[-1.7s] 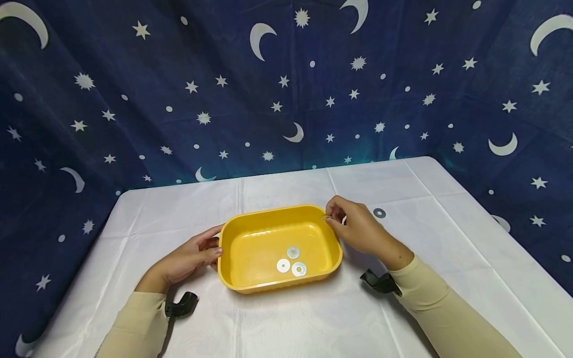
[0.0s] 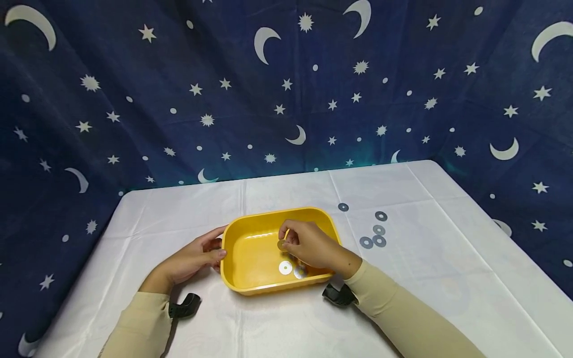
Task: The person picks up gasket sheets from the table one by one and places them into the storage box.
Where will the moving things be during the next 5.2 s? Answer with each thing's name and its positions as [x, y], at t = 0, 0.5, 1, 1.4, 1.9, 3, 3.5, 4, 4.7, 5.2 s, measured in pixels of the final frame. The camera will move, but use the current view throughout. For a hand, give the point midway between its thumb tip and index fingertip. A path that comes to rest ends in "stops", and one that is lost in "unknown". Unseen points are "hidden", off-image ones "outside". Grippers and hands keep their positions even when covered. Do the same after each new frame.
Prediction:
right hand: [283, 246] [283, 251] [283, 254] [282, 255] [283, 254] [311, 231] [336, 227] [348, 222] [363, 217] [373, 216]

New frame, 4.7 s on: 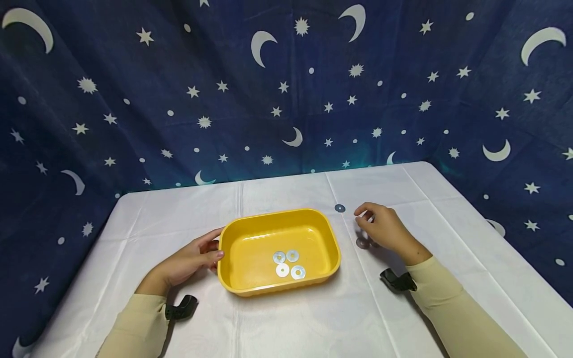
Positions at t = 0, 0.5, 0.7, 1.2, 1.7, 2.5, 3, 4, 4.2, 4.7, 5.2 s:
right hand: [359, 218] [370, 217] [373, 217] [377, 218] [378, 218] stops

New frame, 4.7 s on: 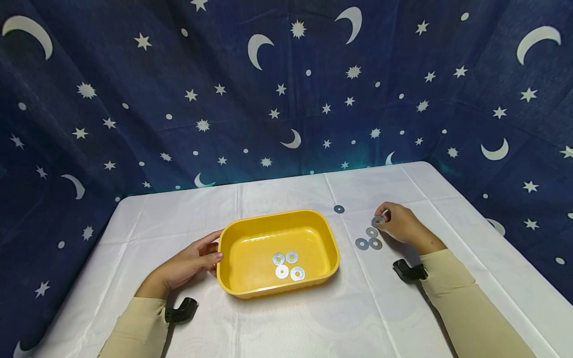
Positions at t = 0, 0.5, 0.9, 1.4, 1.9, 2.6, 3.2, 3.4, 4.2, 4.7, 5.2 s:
silver metal washer: [377, 221] [375, 222] [370, 221] [358, 216] [339, 223] [306, 233] [278, 245] [270, 248] [267, 266] stops
right hand: [381, 221] [380, 220] [375, 218] [362, 216] [343, 222] [307, 232] [279, 244] [271, 249] [266, 267] [268, 266] [266, 262]

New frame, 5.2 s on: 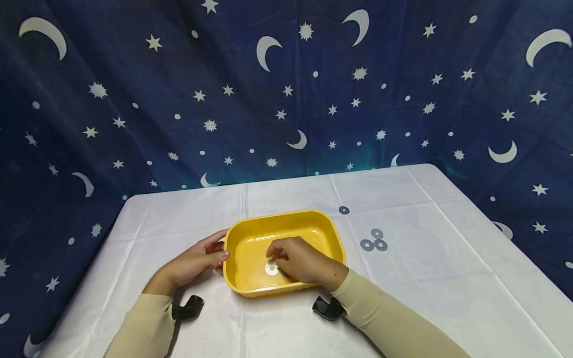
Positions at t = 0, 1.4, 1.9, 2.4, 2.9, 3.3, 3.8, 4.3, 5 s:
right hand: [272, 262] [326, 235] [349, 234] [363, 236] [369, 244] stops

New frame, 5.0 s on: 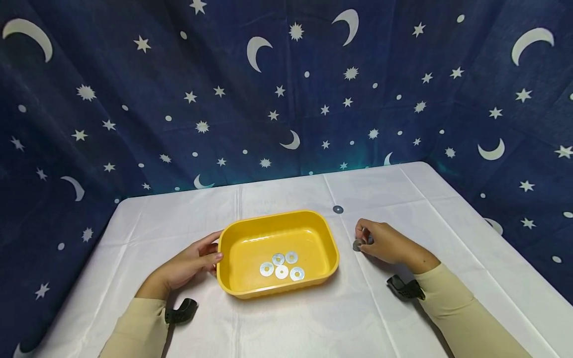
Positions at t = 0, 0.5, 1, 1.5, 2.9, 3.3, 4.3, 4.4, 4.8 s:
silver metal washer: [357, 246] [355, 246] [347, 247] [342, 253] [342, 248] [340, 243] [317, 240] [315, 241] [305, 245]
right hand: [363, 245] [360, 245] [350, 245] [342, 251] [341, 248] [342, 244] [319, 242] [317, 242] [306, 246]

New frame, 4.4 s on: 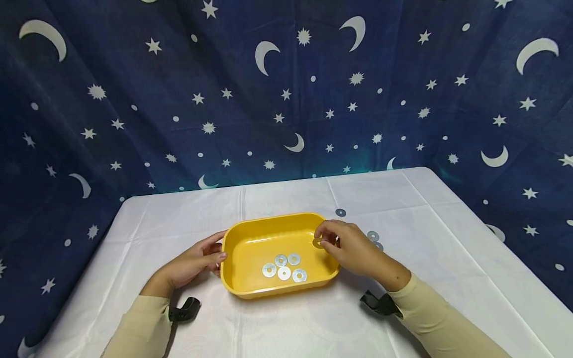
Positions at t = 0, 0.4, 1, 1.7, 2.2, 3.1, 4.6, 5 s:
silver metal washer: [319, 243] [308, 246] [300, 252] [299, 259] [299, 260] [300, 260] [303, 263] [305, 265]
right hand: [320, 244] [309, 248] [300, 253] [299, 260] [299, 261] [300, 261] [303, 262] [304, 263]

